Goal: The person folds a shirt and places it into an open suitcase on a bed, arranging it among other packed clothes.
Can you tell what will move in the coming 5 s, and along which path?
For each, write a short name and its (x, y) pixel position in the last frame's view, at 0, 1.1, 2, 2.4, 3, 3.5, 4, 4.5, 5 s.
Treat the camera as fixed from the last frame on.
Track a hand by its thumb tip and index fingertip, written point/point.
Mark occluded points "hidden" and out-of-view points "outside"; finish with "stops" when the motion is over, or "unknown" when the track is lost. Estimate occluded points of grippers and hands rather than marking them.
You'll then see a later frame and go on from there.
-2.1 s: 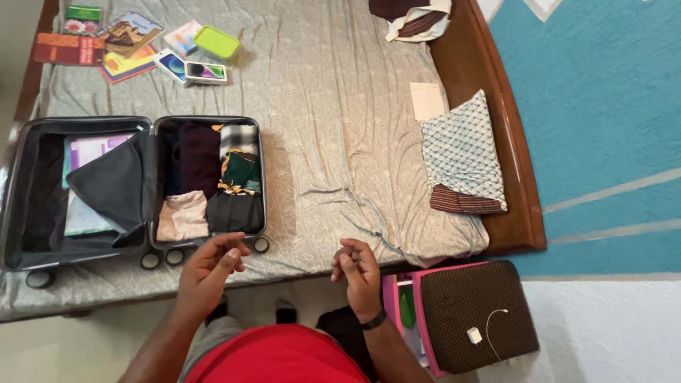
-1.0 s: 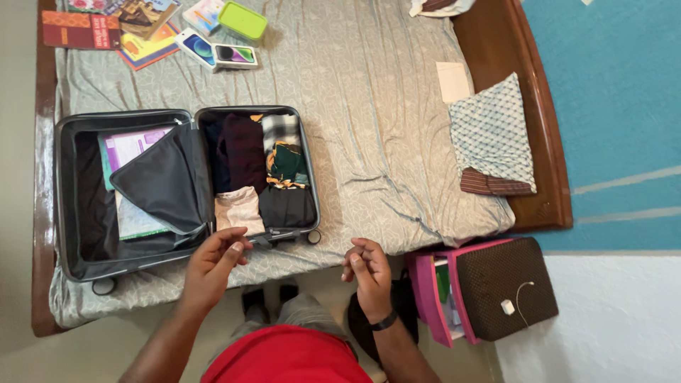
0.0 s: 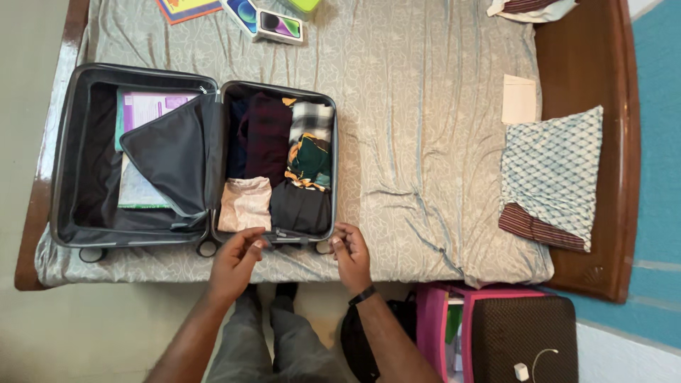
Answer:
green and orange floral garment: (310, 162) (324, 137) (323, 136) (327, 145) (328, 133) (329, 131) (330, 134) (333, 131) (336, 129)
left hand: (259, 244)/(263, 229) (302, 166)/(297, 131) (300, 167)/(289, 127) (303, 166)/(293, 126) (303, 164)/(292, 125) (305, 165)/(292, 125) (324, 139)/(325, 121) (332, 138)/(340, 119) (330, 156)/(339, 121)
right hand: (336, 239)/(335, 226) (320, 144)/(330, 124) (317, 140)/(328, 119) (319, 117)/(322, 97) (325, 134)/(336, 113) (320, 151)/(329, 121) (318, 160)/(330, 131) (318, 166)/(331, 145) (321, 168)/(329, 149)

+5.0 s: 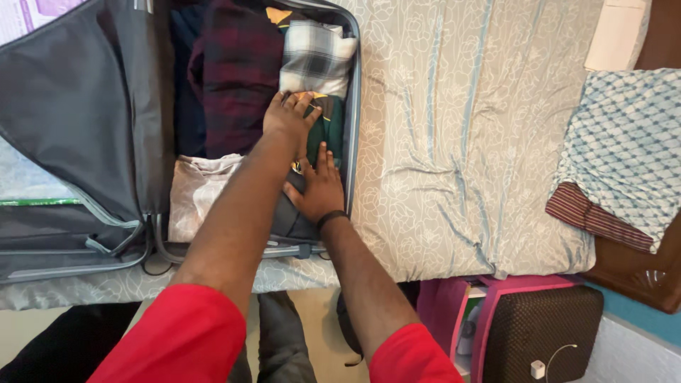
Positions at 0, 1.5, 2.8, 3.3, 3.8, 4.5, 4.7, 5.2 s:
green and orange floral garment: (316, 130) (304, 166) stops
left hand: (302, 166)/(320, 107) (274, 240)/(274, 209) (231, 241)/(216, 209) (237, 243)/(225, 211) (218, 261)/(209, 231) outside outside outside
right hand: (285, 187)/(300, 153) (282, 244)/(293, 210) (238, 231)/(223, 208) (244, 224)/(232, 209) (237, 250)/(222, 224) outside/(234, 382) outside outside

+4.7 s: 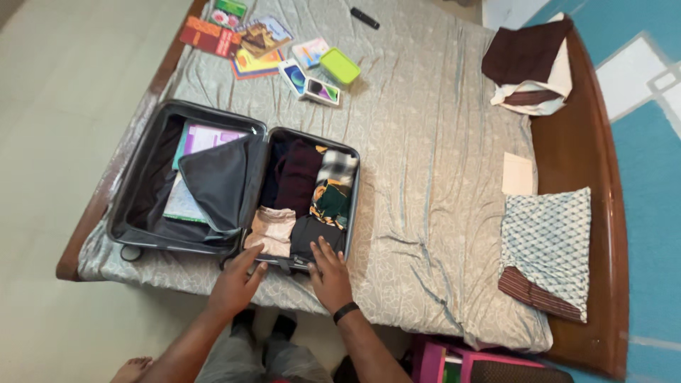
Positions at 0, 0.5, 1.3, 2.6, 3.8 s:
left hand: (263, 267)/(259, 246) (251, 259)/(250, 239) (224, 269)/(225, 250) (72, 321)/(75, 296) outside
right hand: (310, 266)/(312, 243) (315, 265)/(316, 243) (289, 267)/(287, 250) (168, 284)/(161, 270) (76, 280)/(62, 270)

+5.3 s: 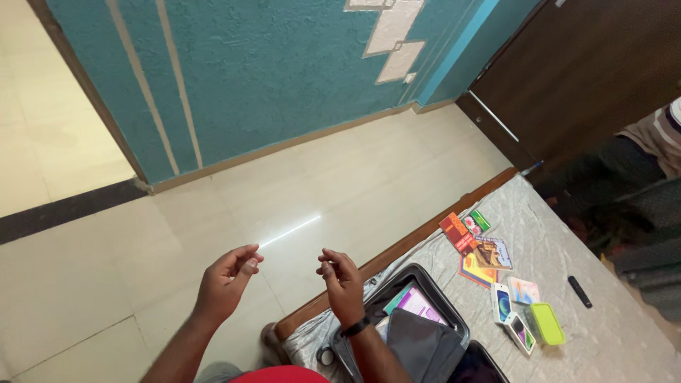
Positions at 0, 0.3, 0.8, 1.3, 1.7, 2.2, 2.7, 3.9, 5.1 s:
left hand: (253, 262)/(257, 249) (255, 244)/(260, 232) (228, 213)/(237, 205) (216, 195)/(227, 189) (245, 179)/(255, 175) (283, 181)/(292, 177) (320, 175)/(329, 174) (367, 149)/(376, 154) (421, 185)/(428, 189)
right hand: (325, 264)/(323, 251) (324, 253)/(322, 240) (292, 236)/(294, 226) (272, 231)/(278, 220) (300, 216)/(305, 207) (330, 224)/(335, 215) (351, 231)/(360, 223) (375, 199)/(384, 199) (429, 239)/(436, 240)

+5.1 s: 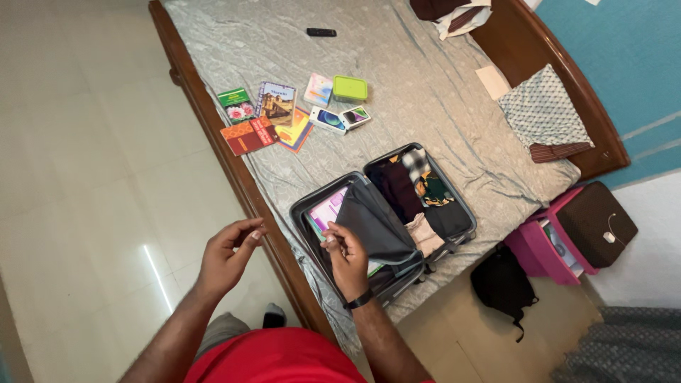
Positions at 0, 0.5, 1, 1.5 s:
left hand: (257, 235)/(261, 220) (257, 202)/(263, 191) (225, 181)/(235, 173) (209, 186)/(220, 177)
right hand: (329, 236)/(328, 223) (330, 216)/(330, 204) (304, 213)/(307, 201) (289, 224)/(293, 212)

